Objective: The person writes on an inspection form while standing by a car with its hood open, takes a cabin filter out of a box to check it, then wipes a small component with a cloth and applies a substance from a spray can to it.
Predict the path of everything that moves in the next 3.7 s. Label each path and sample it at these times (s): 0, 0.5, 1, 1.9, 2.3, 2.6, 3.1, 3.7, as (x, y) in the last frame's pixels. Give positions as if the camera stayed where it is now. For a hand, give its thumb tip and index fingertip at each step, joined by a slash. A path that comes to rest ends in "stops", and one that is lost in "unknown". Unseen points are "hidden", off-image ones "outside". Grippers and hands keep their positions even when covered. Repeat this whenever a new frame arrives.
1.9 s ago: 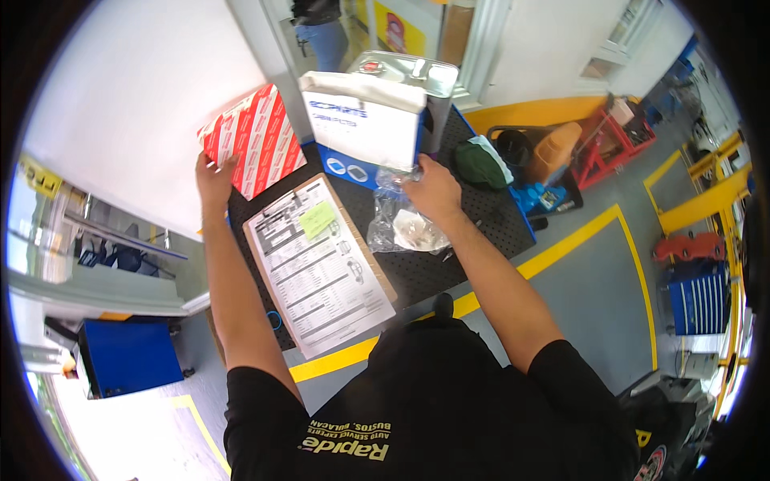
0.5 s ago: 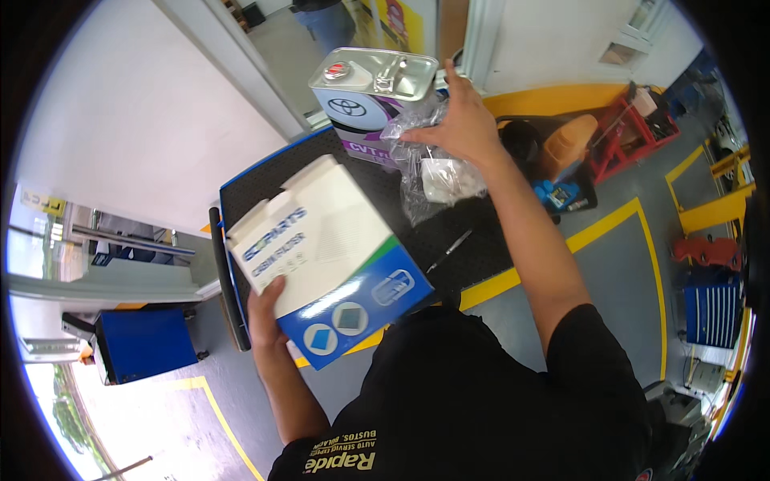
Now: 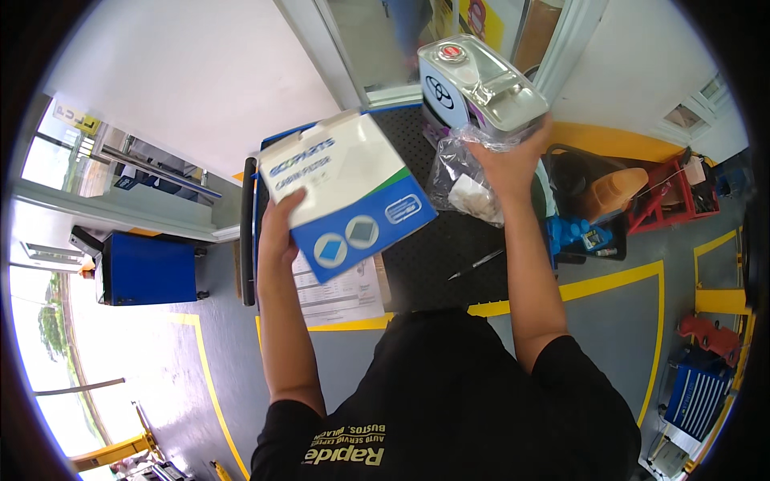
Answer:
blue and white cabin filter box: (344, 192) (411, 133) (414, 158) (414, 158) (414, 158) (414, 158) hidden hidden
Toyota CVT fluid metal can: (478, 96) (524, 134) (519, 155) (519, 155) (523, 155) (506, 141) (494, 139) (487, 134)
clear plastic bag with white contents: (464, 180) (479, 213) (535, 291) (582, 381) (605, 362) (625, 352) (634, 294) (648, 310)
left hand: (301, 191)/(302, 181) (380, 120)/(382, 120) (461, 263)/(456, 192) (563, 385)/(593, 344) (524, 173)/(454, 160) (487, 176)/(422, 151) (466, 171)/(396, 155) (454, 175)/(400, 145)
right hand: (467, 138)/(542, 104) (493, 180)/(583, 167) (573, 296)/(584, 290) (584, 377)/(592, 369) (605, 357)/(605, 353) (621, 346)/(623, 342) (629, 299)/(629, 293) (642, 317)/(642, 314)

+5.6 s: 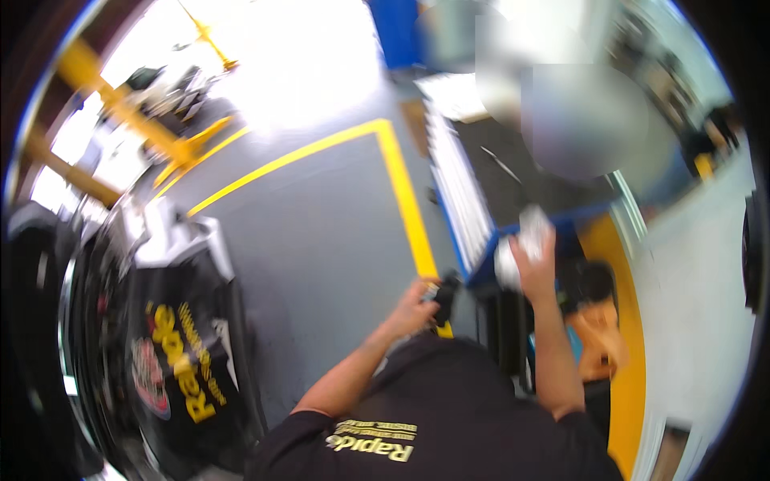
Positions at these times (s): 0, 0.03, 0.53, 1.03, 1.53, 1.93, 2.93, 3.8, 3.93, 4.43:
clear plastic bag with white contents: (522, 245) (534, 225) (541, 190) (541, 190) (541, 190) (541, 190) hidden hidden hidden hidden
dark green and pale blue cloth: (443, 297) (436, 291) (436, 267) (456, 316) (438, 401) (401, 429) outside outside outside outside
left hand: (436, 304)/(440, 280) (432, 299)/(435, 273) (419, 267)/(432, 250) (444, 317)/(450, 303) (428, 401)/(431, 388) (394, 429)/(393, 417) outside outside outside outside
right hand: (514, 243)/(535, 220) (520, 227)/(547, 204) (500, 225)/(533, 197) (535, 387)/(539, 377) (531, 376)/(530, 375) (538, 382)/(536, 370) (555, 395)/(561, 382) outside outside outside

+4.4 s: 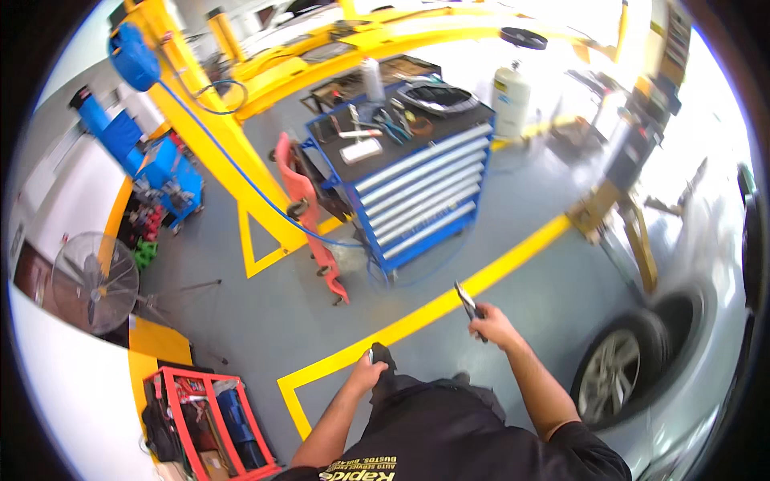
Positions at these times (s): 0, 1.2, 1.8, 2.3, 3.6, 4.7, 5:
dark green and pale blue cloth: (381, 360) (579, 112) (592, 98) (624, 116) (671, 205) (629, 98) (632, 106)
left hand: (385, 366)/(379, 353) (583, 119)/(580, 119) (589, 97)/(588, 99) (624, 110)/(628, 110) (641, 132)/(640, 133) (636, 131)/(631, 131) (645, 148)/(643, 151)
right hand: (472, 327)/(470, 318) (586, 112)/(575, 107) (595, 100)/(590, 106) (634, 119)/(627, 113) (672, 202)/(672, 206) (632, 101)/(630, 98) (634, 108)/(631, 105)

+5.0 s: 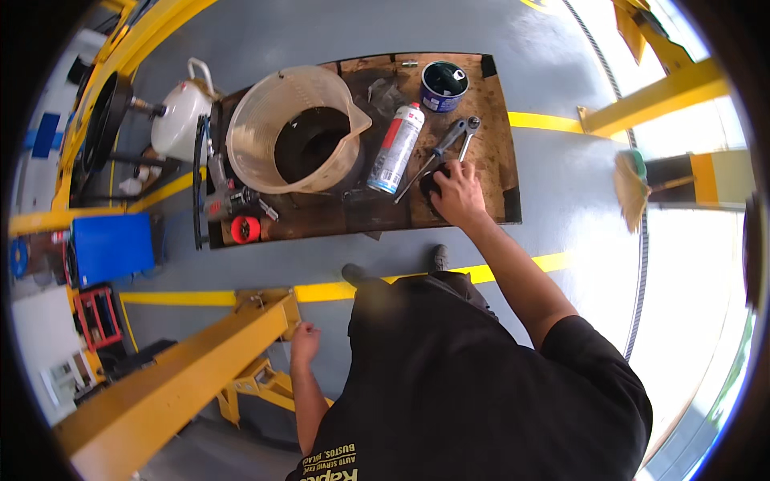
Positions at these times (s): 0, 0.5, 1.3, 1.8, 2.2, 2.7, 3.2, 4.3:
dark green and pale blue cloth: (434, 186) (482, 183) (502, 185) (493, 171) (468, 212) (370, 284) (360, 262) (427, 160)
red and white brake cleaner spray can: (396, 148) (396, 148) (396, 148) (396, 148) (396, 148) (413, 158) (408, 158) (434, 150)
blue-handled ratchet wrench: (466, 144) (480, 138) (492, 148) (479, 148) (493, 186) stops
left hand: (319, 326)/(312, 324) (380, 375)/(380, 371) (351, 350)/(352, 352) (369, 371)/(370, 371) (357, 353)/(358, 350) (325, 292)/(353, 263) (343, 270)/(346, 242) (455, 170)/(414, 137)
right hand: (435, 195)/(438, 178) (476, 178)/(488, 158) (489, 174)/(490, 170) (490, 180)/(499, 154) (467, 204)/(469, 181) (434, 135)/(411, 117) (445, 140)/(403, 118) (441, 182)/(402, 131)

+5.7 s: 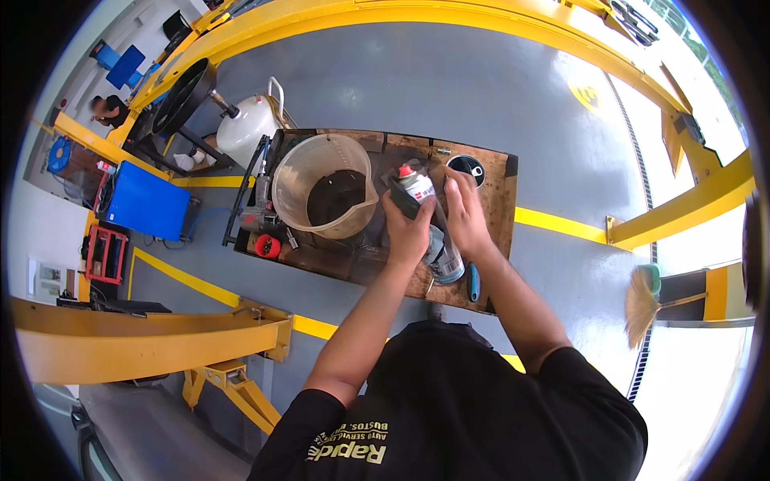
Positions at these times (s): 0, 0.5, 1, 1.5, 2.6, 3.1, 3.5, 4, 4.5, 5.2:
dark green and pale blue cloth: (405, 201) (399, 190) (431, 211) (437, 236) (391, 253) (450, 244) (421, 236) (447, 218) (452, 220) (480, 232)
red and white brake cleaner spray can: (431, 224) (432, 198) (442, 211) (463, 238) (470, 198) (472, 181) (426, 190) (446, 178) (465, 167) (416, 220)
left hand: (431, 198)/(406, 184) (427, 180)/(405, 178) (460, 205)/(442, 192) (476, 250)/(483, 203) (355, 231)/(405, 208) (460, 267)/(427, 207) (445, 235)/(430, 214) (475, 219)/(461, 188) (486, 240)/(465, 186) (400, 279)/(407, 203)
right hand: (450, 183)/(446, 170) (442, 239)/(440, 228) (449, 273)/(468, 216) (507, 293)/(448, 266) (432, 238)/(451, 192) (454, 233)/(459, 199) (445, 253)/(460, 213) (486, 255)/(487, 250) (497, 215)/(476, 209) (486, 242)/(438, 240)

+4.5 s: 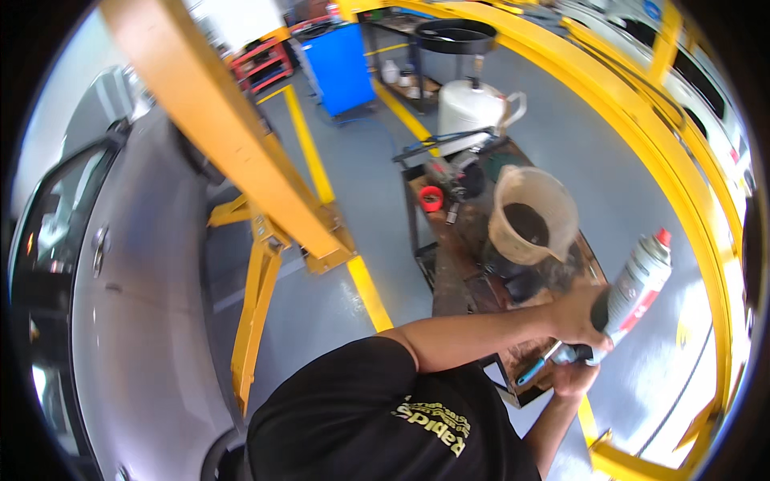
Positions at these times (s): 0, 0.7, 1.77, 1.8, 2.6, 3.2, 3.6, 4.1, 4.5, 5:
dark green and pale blue cloth: (598, 319) (597, 342) (602, 338) (602, 338) (575, 342) (603, 321) (596, 324) (585, 328) (617, 315) (629, 295)
red and white brake cleaner spray can: (628, 298) (585, 299) (595, 306) (599, 306) (588, 266) (613, 262) (588, 320) (605, 285) (581, 312) (594, 303)
left hand: (606, 348)/(619, 308) (593, 320)/(617, 286) (603, 300)/(624, 277) (606, 301)/(625, 275) (579, 181)/(622, 221) (637, 269)/(640, 222) (604, 349)/(633, 299) (604, 305)/(619, 264) (604, 300)/(604, 272) (608, 264)/(620, 268)
right hand: (597, 344)/(586, 328) (594, 351)/(570, 321) (617, 325)/(600, 285) (617, 324)/(602, 284) (589, 328)/(569, 297) (621, 311)/(609, 287) (591, 310)/(587, 301) (598, 331)/(610, 296) (602, 301)/(628, 291) (613, 295)/(633, 277)

